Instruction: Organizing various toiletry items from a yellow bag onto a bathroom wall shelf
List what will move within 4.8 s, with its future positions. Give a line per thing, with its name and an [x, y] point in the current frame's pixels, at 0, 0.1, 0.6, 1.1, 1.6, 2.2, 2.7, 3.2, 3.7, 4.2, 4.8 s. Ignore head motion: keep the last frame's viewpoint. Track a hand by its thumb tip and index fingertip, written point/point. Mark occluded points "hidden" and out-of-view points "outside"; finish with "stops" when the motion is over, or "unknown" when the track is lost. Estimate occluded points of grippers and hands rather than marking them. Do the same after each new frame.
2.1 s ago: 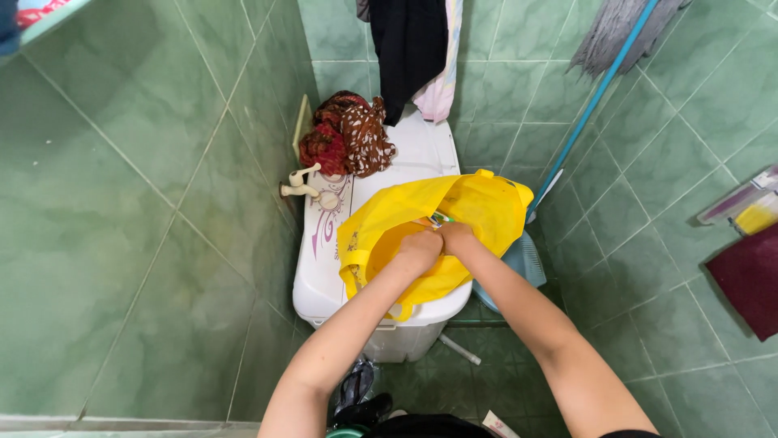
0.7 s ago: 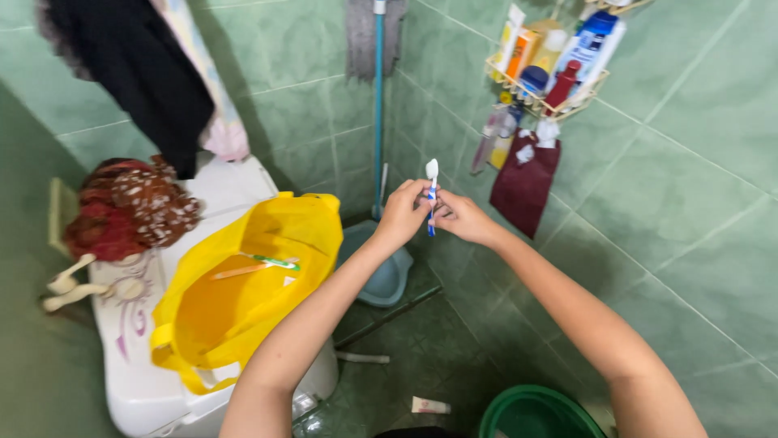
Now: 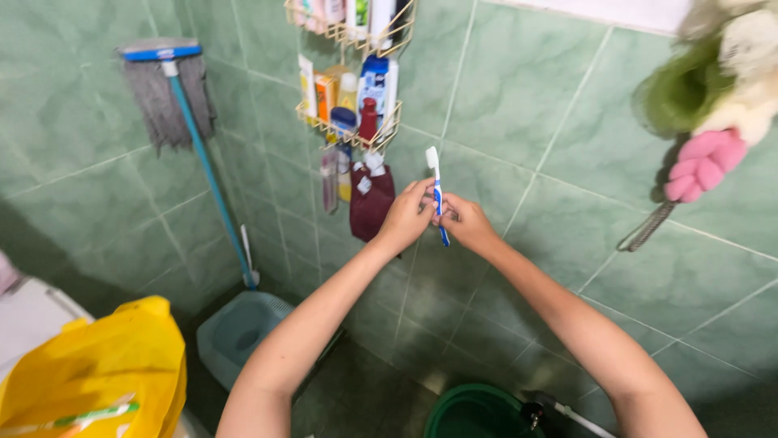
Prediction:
blue and white toothbrush: [438, 196] [450, 173] outside outside outside outside outside stops
left hand: [434, 204]/[436, 180] [444, 182]/[449, 155] outside outside outside outside [453, 36]/[452, 31] [363, 190]/[363, 173] [173, 330]/[160, 314] [123, 413]/[121, 403] [96, 418]/[107, 401]
right hand: [438, 220]/[430, 204] [449, 198]/[443, 184] outside outside outside outside [473, 36]/[484, 38] [375, 168]/[368, 171] [179, 307]/[150, 304] [85, 398]/[59, 397] [89, 390]/[84, 382]

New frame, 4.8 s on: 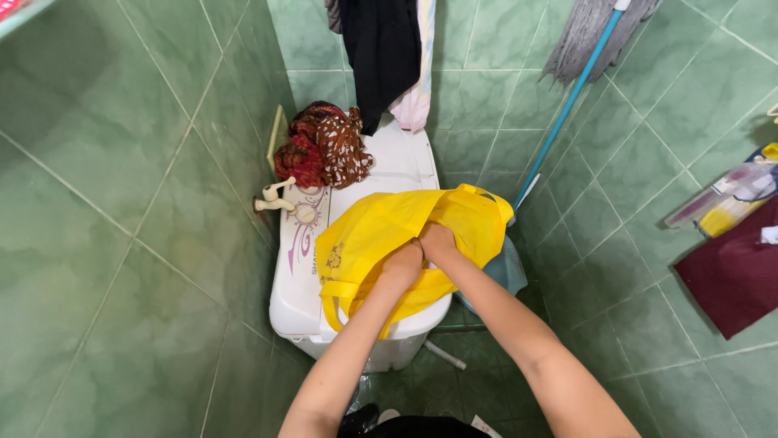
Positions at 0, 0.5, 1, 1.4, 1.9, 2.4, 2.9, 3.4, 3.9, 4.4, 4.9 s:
green and white toothbrush: hidden [450, 210] [644, 259] outside hidden hidden hidden hidden hidden hidden hidden
left hand: [408, 249]/[413, 242] [464, 235]/[469, 209] [645, 306]/[667, 270] outside unknown
right hand: [408, 227]/[407, 219] [465, 216]/[472, 216] [655, 287]/[662, 280] outside unknown

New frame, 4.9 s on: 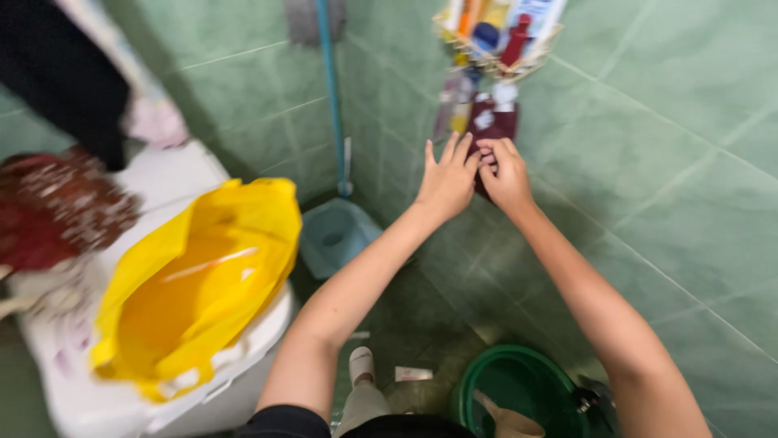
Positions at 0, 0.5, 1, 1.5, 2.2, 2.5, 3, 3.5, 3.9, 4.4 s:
orange and white toothbrush: [209, 264] [209, 264] hidden hidden [261, 225] [304, 194] [425, 160] [653, 95] outside outside
left hand: [471, 184]/[478, 154] [313, 232]/[306, 213] [235, 294]/[228, 275] [225, 290]/[221, 264] [258, 247]/[254, 243] [290, 221]/[290, 209] [423, 177]/[425, 159] [632, 121]/[659, 89] outside outside
right hand: [485, 163]/[478, 144] [314, 204]/[300, 204] [232, 269]/[230, 270] [220, 276]/[217, 280] [259, 227]/[256, 218] [302, 206]/[289, 172] [417, 196]/[419, 192] [623, 126]/[630, 131] outside outside

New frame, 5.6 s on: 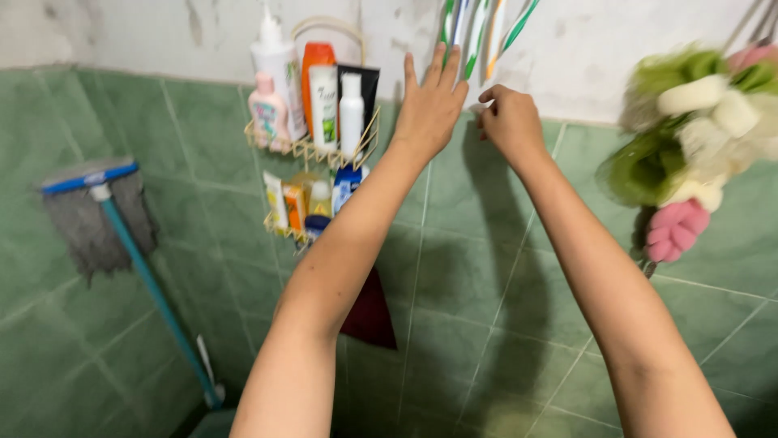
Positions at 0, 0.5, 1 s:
left hand: [445, 106]/[456, 87] [446, 219]/[453, 196] [402, 311]/[400, 281]
right hand: [497, 114]/[480, 103] [470, 213]/[463, 198] [430, 289]/[416, 279]

